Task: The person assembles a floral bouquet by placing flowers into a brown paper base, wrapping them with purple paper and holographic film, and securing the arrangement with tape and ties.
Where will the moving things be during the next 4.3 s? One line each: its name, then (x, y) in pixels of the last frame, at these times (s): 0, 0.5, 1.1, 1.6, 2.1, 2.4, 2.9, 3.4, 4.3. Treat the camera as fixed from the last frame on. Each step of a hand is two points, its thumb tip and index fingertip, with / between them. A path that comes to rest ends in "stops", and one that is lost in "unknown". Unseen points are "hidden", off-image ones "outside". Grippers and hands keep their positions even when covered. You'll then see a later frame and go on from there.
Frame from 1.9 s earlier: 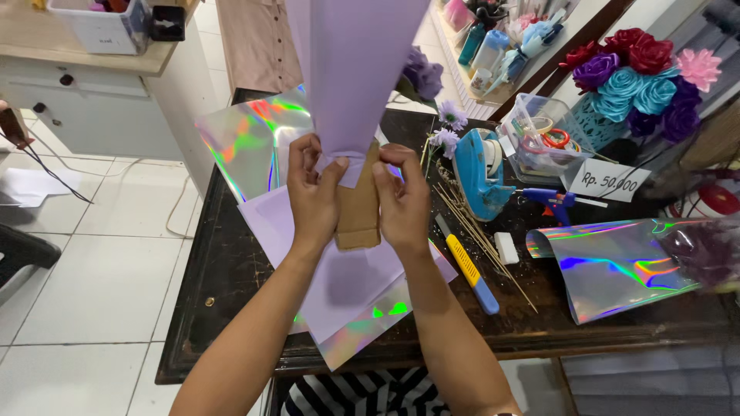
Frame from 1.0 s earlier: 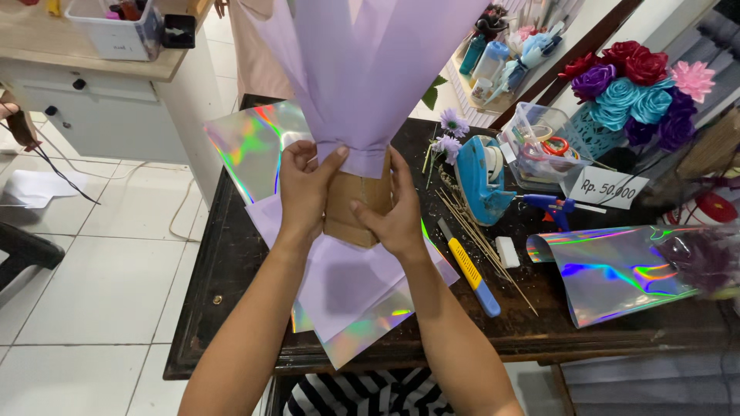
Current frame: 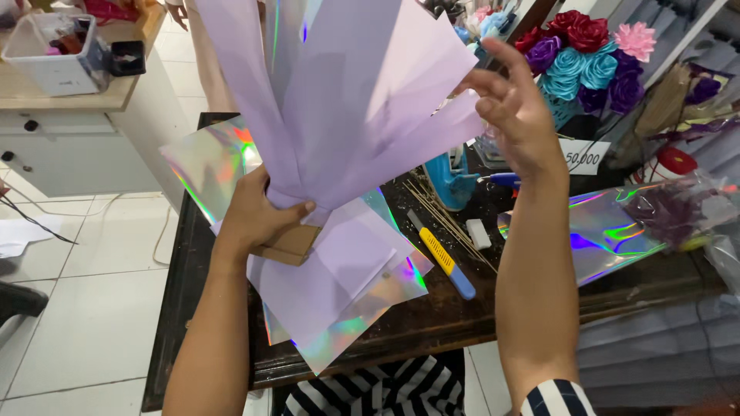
purple-wrapped bouquet with cardboard base: (318, 144) (321, 146) (322, 147) (347, 148) (344, 146) (340, 146) (327, 145) (322, 144) (304, 139)
left hand: (308, 206)/(298, 177) (307, 206)/(297, 180) (307, 200)/(296, 177) (360, 192)/(340, 184) (360, 190)/(338, 186) (357, 190)/(334, 184) (355, 187)/(327, 183) (347, 181)/(318, 175) (314, 161)/(305, 158)
right hand: (481, 102)/(485, 43) (461, 105)/(479, 50) (460, 108)/(469, 105) (463, 168)/(470, 173) (494, 180)/(498, 182) (396, 205)/(389, 196) (360, 193)/(349, 170) (349, 183)/(382, 182) (326, 208)/(354, 165)

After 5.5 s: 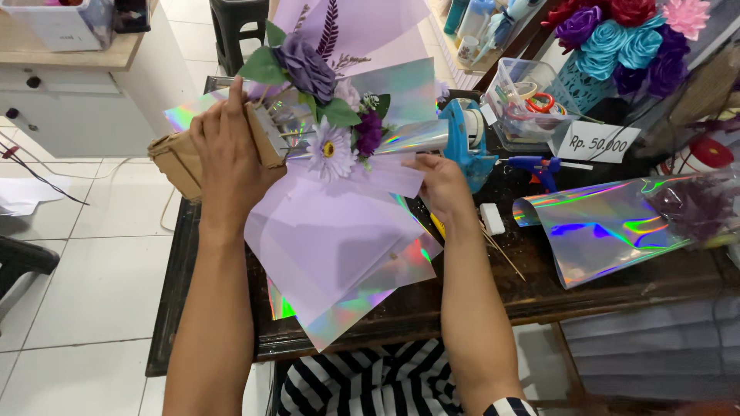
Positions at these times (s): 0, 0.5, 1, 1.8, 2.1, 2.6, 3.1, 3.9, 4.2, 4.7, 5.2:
purple-wrapped bouquet with cardboard base: (310, 121) (302, 124) (309, 140) (317, 152) (322, 149) (306, 122) (320, 122) (307, 125) (304, 123) (312, 125) (342, 122)
left hand: (273, 167)/(234, 79) (269, 160)/(244, 82) (266, 185)/(257, 97) (276, 200)/(265, 102) (277, 200)/(265, 101) (278, 168)/(231, 86) (293, 168)/(252, 86) (277, 169)/(240, 83) (278, 165)/(228, 81) (342, 145)/(287, 125) (347, 163)/(282, 136)
right hand: (405, 162)/(406, 156) (453, 133)/(444, 142) (447, 127)/(457, 130) (430, 143)/(437, 131) (425, 149)/(434, 143) (423, 156)/(420, 163) (417, 158)/(420, 151) (428, 151)/(437, 156) (449, 143)/(454, 149) (347, 233)/(337, 180) (373, 177)/(367, 166)

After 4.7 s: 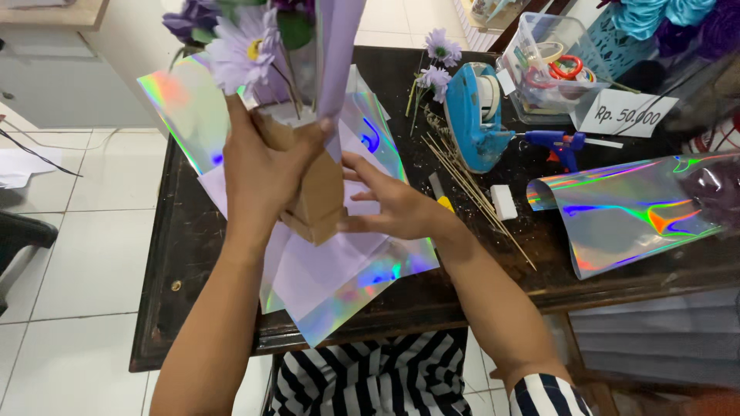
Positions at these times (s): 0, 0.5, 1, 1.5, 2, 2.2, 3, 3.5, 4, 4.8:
purple-wrapped bouquet with cardboard base: (289, 98) (332, 91) (269, 104) (293, 95) (308, 97) (314, 97) (314, 97) (314, 97) (310, 90) (294, 89)
holographic film sheet: hidden hidden (365, 131) (421, 137) (566, 105) (543, 158) (476, 201) (422, 213) (566, 119) (418, 189)
lilac paper sheet: (312, 231) (312, 231) (312, 231) (328, 214) (261, 263) stops
holographic film sheet: (214, 139) (214, 139) (214, 139) (291, 209) (292, 227) stops
left hand: (327, 123)/(264, 97) (337, 141)/(265, 108) (249, 125)/(202, 111) (265, 138)/(233, 117) (296, 131)/(279, 96) (418, 165)/(419, 147) (392, 191)/(351, 100) (451, 183)/(431, 70) (314, 183)/(289, 131) (372, 277)/(377, 155)
right hand: (337, 224)/(327, 161) (370, 155)/(364, 142) (379, 164)/(383, 152) (430, 113)/(445, 100) (615, 120)/(642, 111) (574, 159)/(584, 146) (575, 186)/(595, 172) (425, 179)/(437, 151) (648, 90)/(650, 76) (469, 108)/(451, 124)

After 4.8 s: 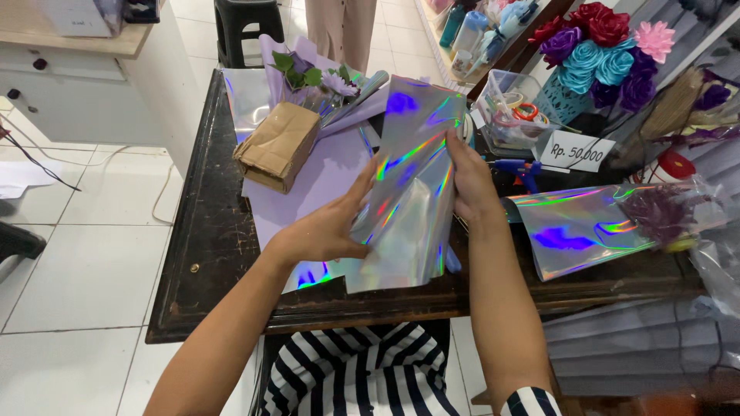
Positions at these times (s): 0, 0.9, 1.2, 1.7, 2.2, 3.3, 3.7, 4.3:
holographic film sheet: (410, 185) (377, 204) (356, 216) (354, 216) stops
yellow and blue utility knife: (437, 229) (437, 229) (437, 229) (437, 229) (437, 229) (437, 229) (437, 229) (442, 213)
left hand: (372, 253)/(380, 155) (348, 179)/(343, 176) (327, 190)/(325, 187) (313, 183)/(308, 179) (312, 182)/(309, 177) (312, 180)/(306, 176) (380, 211)/(392, 202) (407, 231)/(394, 197)
right hand: (450, 126)/(436, 139) (405, 165)/(434, 142) (368, 237)/(380, 208) (366, 239)/(377, 211) (373, 238)/(381, 212) (372, 240)/(379, 215) (373, 245)/(380, 219) (427, 237)/(441, 215)

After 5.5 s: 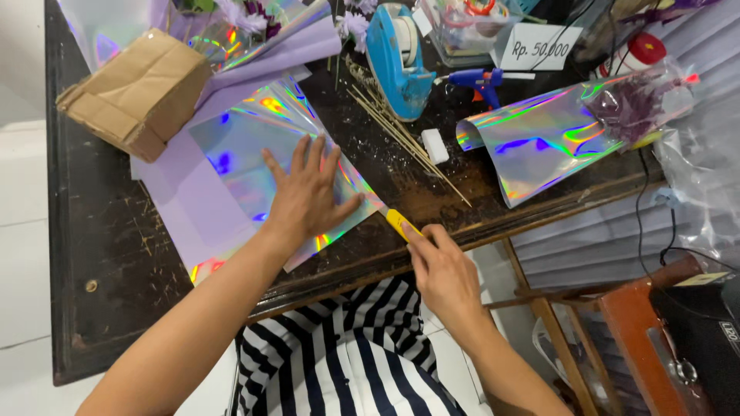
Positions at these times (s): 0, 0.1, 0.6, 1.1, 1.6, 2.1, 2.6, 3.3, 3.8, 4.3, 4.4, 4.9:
holographic film sheet: (281, 171) (280, 170) (281, 173) (285, 168) (293, 175) (292, 179) (293, 176) (293, 175) (293, 176) (306, 170) (310, 173) (315, 179)
yellow and blue utility knife: (410, 233) (416, 235) (404, 218) (380, 182) (377, 184) (354, 153) (336, 132) (322, 115) (333, 105) (353, 115) stops
left hand: (360, 199)/(338, 152) (361, 197)/(338, 151) (360, 199)/(337, 151) (350, 181)/(332, 145) (325, 180)/(318, 130) (326, 183)/(305, 110) (329, 184)/(299, 105) (327, 182)/(299, 101) (323, 173)/(300, 109) (266, 139)/(236, 101) (254, 134)/(231, 108) (255, 148)/(240, 116)
right hand: (411, 250)/(404, 230) (418, 251)/(409, 232) (405, 232)/(396, 214) (384, 194)/(374, 180) (385, 196)/(374, 180) (361, 161)/(350, 149) (346, 139)/(335, 125) (333, 124)/(322, 109) (342, 119)/(337, 101) (357, 125)/(367, 113) stops

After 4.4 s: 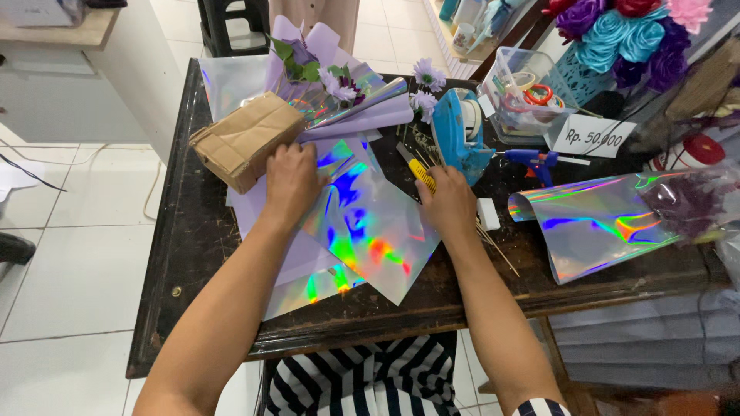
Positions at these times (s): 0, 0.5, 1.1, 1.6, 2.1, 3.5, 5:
holographic film sheet: (368, 222) (371, 228) (317, 260) (328, 258) (324, 253) (361, 180) (384, 181)
lilac paper sheet: (289, 217) (289, 217) (343, 177) (377, 183) (381, 186) (313, 243) (313, 243)
holographic film sheet: (289, 199) (289, 199) (308, 184) (328, 173) (328, 174) (321, 199) (321, 199)
left hand: (326, 182)/(312, 158) (325, 194)/(318, 165) (315, 202)/(319, 181) (307, 183)/(307, 176) (309, 182)/(309, 170) (305, 135)/(304, 153) (340, 152)/(337, 171)
right hand: (418, 184)/(429, 176) (420, 185)/(426, 174) (382, 211)/(380, 199) (402, 191)/(407, 178) (407, 192)/(411, 174) (418, 183)/(423, 182) (433, 153)/(427, 158)

